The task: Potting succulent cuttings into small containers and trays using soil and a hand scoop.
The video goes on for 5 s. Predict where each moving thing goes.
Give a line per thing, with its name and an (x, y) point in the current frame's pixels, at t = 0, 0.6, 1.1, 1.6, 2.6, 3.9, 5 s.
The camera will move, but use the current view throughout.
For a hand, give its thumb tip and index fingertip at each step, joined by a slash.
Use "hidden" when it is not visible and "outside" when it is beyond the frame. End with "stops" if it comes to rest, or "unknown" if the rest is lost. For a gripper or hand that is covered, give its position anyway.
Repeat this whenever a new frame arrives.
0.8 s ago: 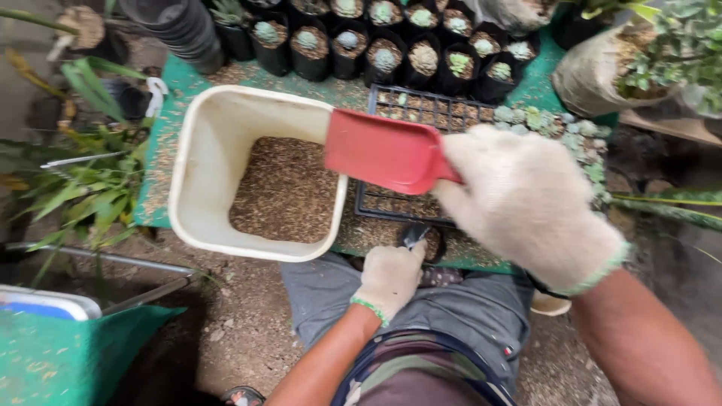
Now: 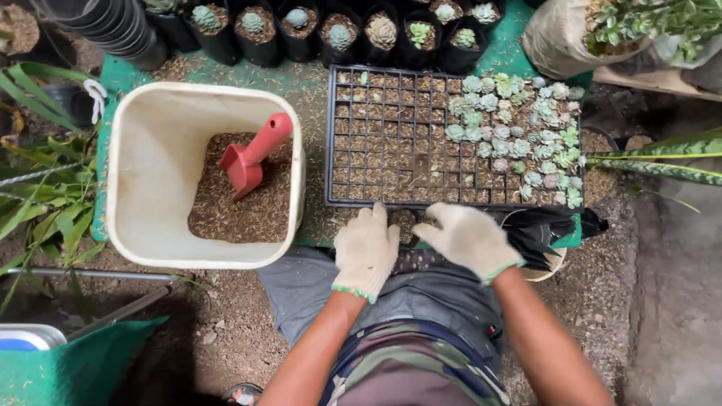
left hand: (395, 232)/(378, 210) (398, 223)/(379, 222) (385, 223)/(377, 221) (392, 229)/(377, 226) (389, 193)/(388, 184) (450, 184)/(437, 131) (377, 245)/(374, 214)
right hand: (416, 225)/(426, 214) (401, 229)/(409, 211) (399, 223)/(408, 212) (400, 228)/(418, 213) (424, 201)/(411, 197) (460, 137)/(451, 128) (407, 249)/(396, 222)

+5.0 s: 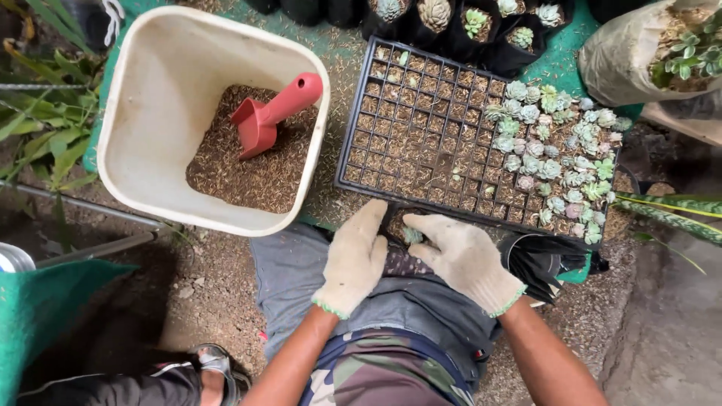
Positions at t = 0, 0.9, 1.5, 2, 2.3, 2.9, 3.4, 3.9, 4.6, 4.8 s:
left hand: (380, 236)/(384, 203) (401, 243)/(385, 189) (396, 245)/(384, 192) (397, 251)/(388, 204) (414, 256)/(415, 225) (412, 253)/(412, 224) (408, 249)/(405, 214) (389, 239)/(394, 211) (392, 248)/(386, 207) (417, 256)/(394, 205)
right hand: (411, 247)/(405, 216) (406, 231)/(412, 222) (409, 233)/(416, 222) (445, 216)/(437, 205) (431, 249)/(416, 227) (430, 242)/(418, 214) (423, 239)/(414, 211) (432, 238)/(425, 227) (419, 245)/(418, 232) (434, 255)/(431, 245)

